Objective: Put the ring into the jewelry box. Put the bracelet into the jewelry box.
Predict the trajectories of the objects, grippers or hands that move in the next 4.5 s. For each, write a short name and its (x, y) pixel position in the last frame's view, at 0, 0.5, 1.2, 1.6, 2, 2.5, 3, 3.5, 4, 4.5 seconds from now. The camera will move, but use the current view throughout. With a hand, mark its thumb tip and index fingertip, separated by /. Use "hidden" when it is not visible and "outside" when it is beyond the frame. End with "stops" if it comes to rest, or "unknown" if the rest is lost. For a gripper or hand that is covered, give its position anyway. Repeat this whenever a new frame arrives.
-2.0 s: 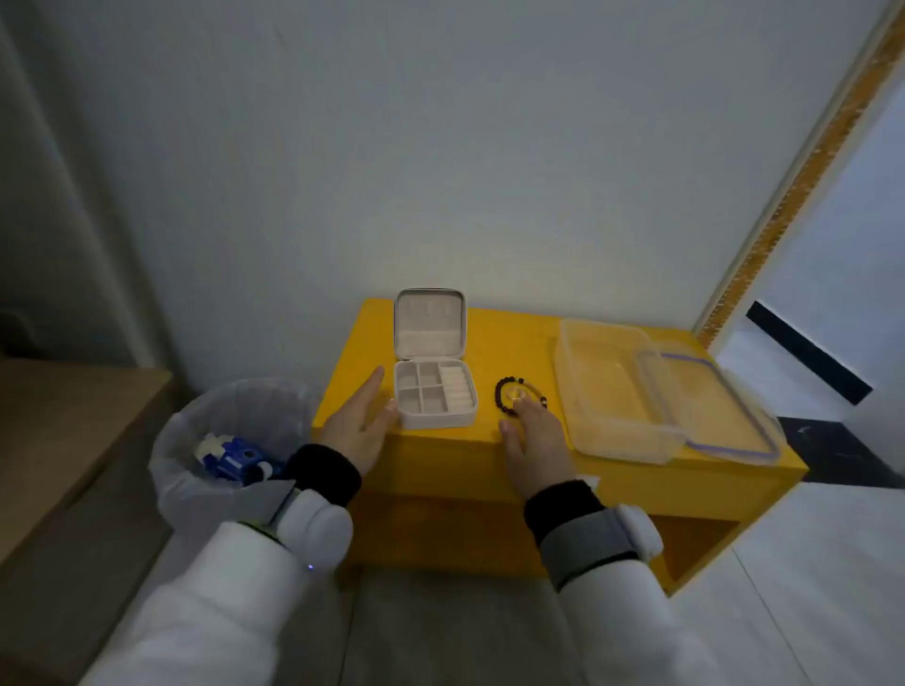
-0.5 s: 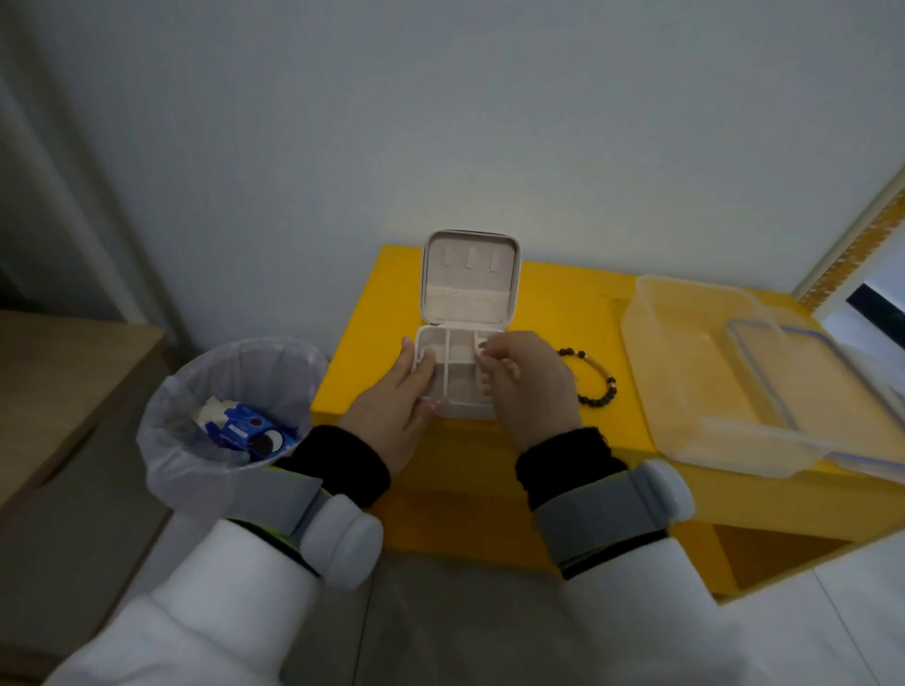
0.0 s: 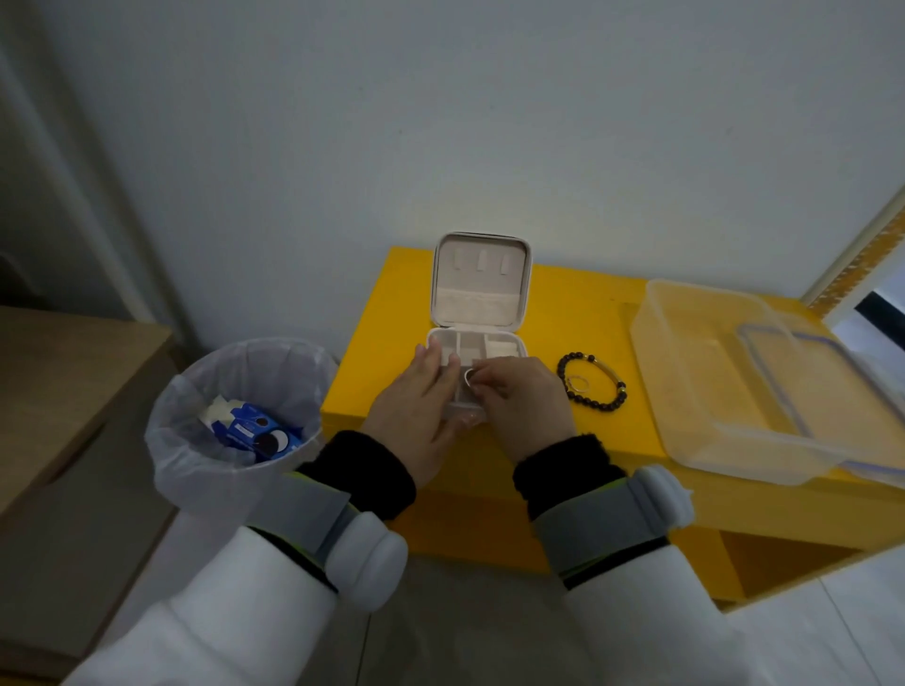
thin silver ring: (575, 383) (575, 383) (575, 383) (559, 372) (542, 361) (522, 347) (480, 370) (438, 392) stops
left hand: (473, 404)/(456, 344) (473, 411)/(457, 354) (487, 411)/(455, 342) (487, 411)/(455, 342) (479, 406)/(449, 337) (474, 408)/(438, 335) (456, 410)/(407, 341) (467, 394)/(420, 301) (553, 387)/(561, 343) (560, 403)/(570, 364)
right hand: (477, 379)/(471, 384) (473, 377)/(464, 377) (587, 379)/(584, 368) (564, 387)/(568, 377) (575, 373)/(570, 374) (526, 352)/(525, 352) (444, 384)/(440, 376) (567, 350)/(564, 341) (583, 395)/(577, 385) (578, 398)/(560, 388)

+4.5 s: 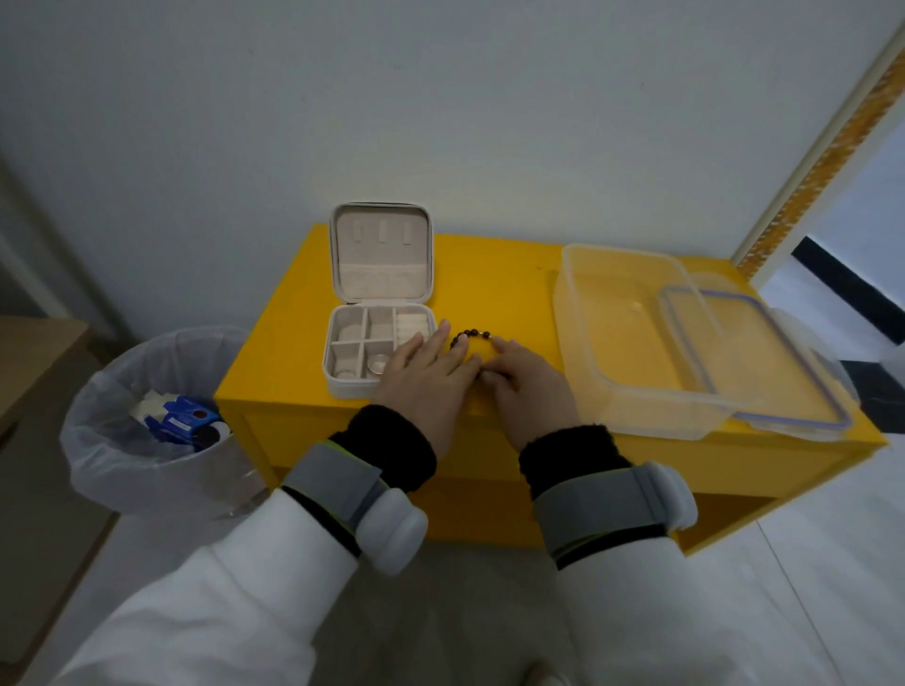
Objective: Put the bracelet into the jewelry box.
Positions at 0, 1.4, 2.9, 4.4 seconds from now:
dark beaded bracelet: (475, 348) (356, 330) (371, 348) (371, 348)
white zippered jewelry box: (380, 308) (380, 308) (379, 317) (381, 334)
left hand: (467, 375)/(481, 335) (332, 278)/(353, 313) (327, 296)/(340, 295) (273, 271)/(359, 280)
right hand: (487, 368)/(474, 360) (451, 265)/(414, 297) (438, 291)/(415, 350) (463, 284)/(407, 294)

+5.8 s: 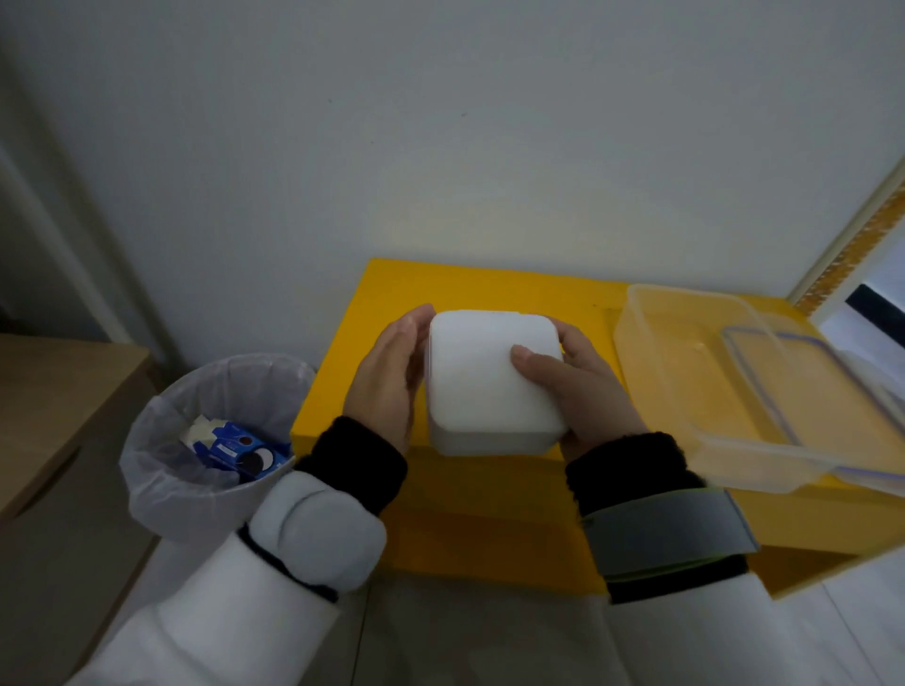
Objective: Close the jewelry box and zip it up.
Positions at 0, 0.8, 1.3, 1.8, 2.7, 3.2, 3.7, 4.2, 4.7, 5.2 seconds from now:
white zippered jewelry box: (493, 380) (531, 376) (542, 341) (505, 353) (436, 312) (446, 305) (418, 316) (457, 337) (496, 401) (460, 355)
left hand: (408, 319)/(434, 301) (424, 340)/(419, 352) (453, 369)/(463, 386) (413, 341)/(443, 332) (420, 311)/(423, 322) (425, 315)/(432, 317) (413, 317)/(390, 319) (431, 331)/(393, 303) (463, 380)/(465, 329) (425, 333)/(401, 331)
right hand: (508, 348)/(518, 315) (547, 341)/(549, 303) (567, 318)/(591, 296) (529, 330)/(555, 302) (419, 385)/(422, 397) (410, 405)/(412, 420) (457, 374)/(465, 395) (534, 358)/(548, 374) (571, 350)/(578, 358) (550, 321)/(529, 337)

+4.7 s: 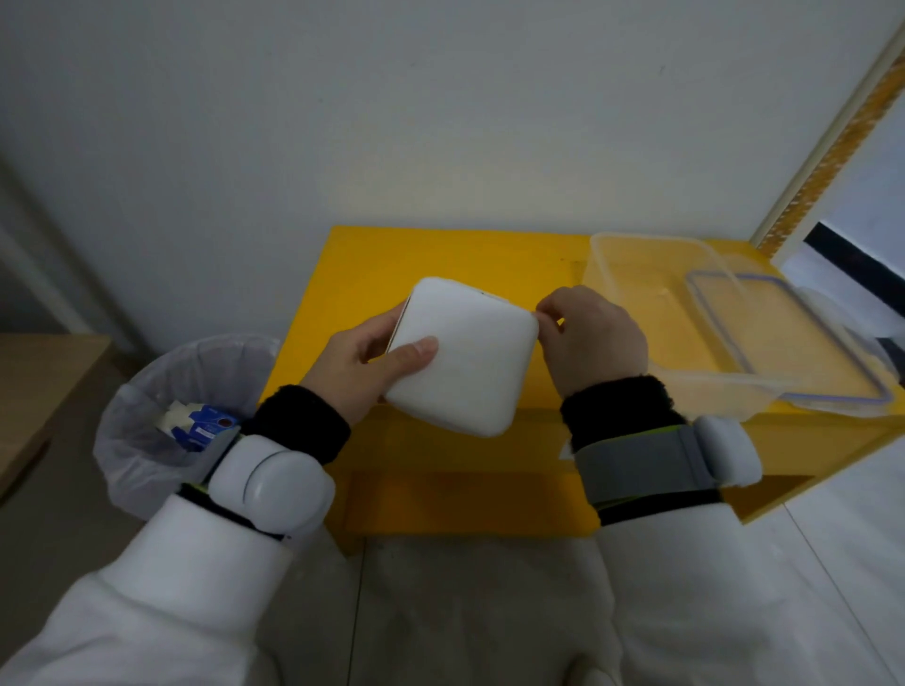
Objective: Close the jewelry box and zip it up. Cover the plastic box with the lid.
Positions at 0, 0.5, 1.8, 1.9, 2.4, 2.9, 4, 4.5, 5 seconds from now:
white zippered jewelry box: (461, 355) (424, 313) (402, 329) (395, 329) stops
clear plastic box: (676, 327) (676, 327) (676, 327) (676, 327) (676, 327) (644, 319) (548, 326) stops
clear lid with blue rim: (786, 341) (786, 341) (786, 341) (786, 341) (786, 341) (786, 341) (791, 335) (809, 368) (809, 359)
left hand: (427, 337)/(426, 286) (386, 294)/(365, 295) (361, 317)/(337, 281) (361, 316)/(341, 266) (634, 341)/(589, 284) (643, 340)/(578, 302) (485, 322)/(467, 298) (483, 313)/(465, 285) (436, 304)/(435, 286)
right hand: (534, 300)/(542, 309) (509, 271)/(492, 290) (418, 321)/(455, 295) (459, 289)/(498, 255) (809, 301)/(846, 288) (733, 346)/(700, 363) (735, 361)/(779, 349) (725, 390)/(776, 409) (766, 372)/(758, 348)

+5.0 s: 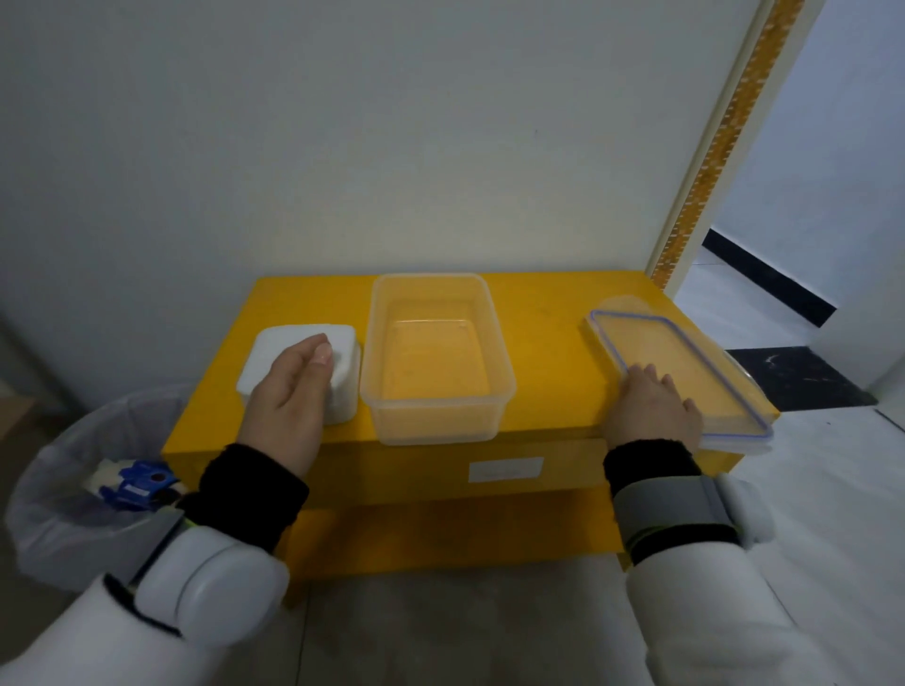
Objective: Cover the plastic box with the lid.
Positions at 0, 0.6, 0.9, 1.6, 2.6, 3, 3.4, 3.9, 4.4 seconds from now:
clear plastic box: (436, 358) (436, 358) (436, 358) (436, 358) (470, 367) (472, 367) (471, 367) (473, 365) (496, 387)
clear lid with blue rim: (677, 372) (484, 244) (433, 294) (434, 336) (473, 340) (474, 339) (473, 340) (475, 342) (500, 369)
left hand: (318, 346)/(326, 329) (310, 290)/(352, 290) (331, 316)/(370, 308) (354, 346)/(329, 324) (414, 362)/(375, 340) unknown
right hand: (638, 386)/(636, 365) (580, 265)/(532, 254) (528, 282)/(500, 292) (499, 323)/(495, 348) (533, 331)/(537, 350) (535, 337)/(532, 345) (533, 340)/(536, 359) (542, 345)/(558, 336) (566, 332)/(596, 334)

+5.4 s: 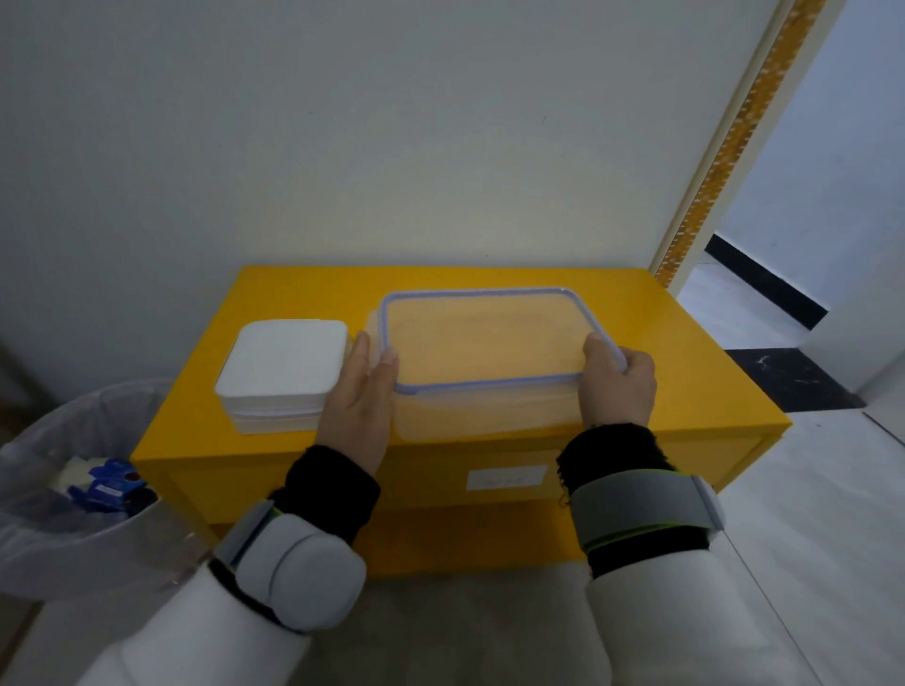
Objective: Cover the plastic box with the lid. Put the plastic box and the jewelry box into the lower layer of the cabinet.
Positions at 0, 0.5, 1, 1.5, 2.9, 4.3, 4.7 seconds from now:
clear plastic box: (493, 366) (492, 362) (493, 361) (493, 359) (384, 635) (359, 541) (358, 541)
clear lid with blue rim: (495, 339) (494, 336) (494, 336) (493, 334) (382, 515) (359, 531) (358, 529)
left hand: (387, 346)/(356, 321) (392, 353)/(385, 345) (473, 404)/(401, 328) (435, 357)/(358, 319) (113, 524)/(210, 551) (295, 550)/(270, 528) unknown
right hand: (596, 335)/(608, 344) (602, 339)/(596, 348) (610, 336)/(603, 344) (627, 324)/(601, 345) (587, 504)/(599, 483) (421, 544)/(436, 534) (411, 533)/(436, 514)

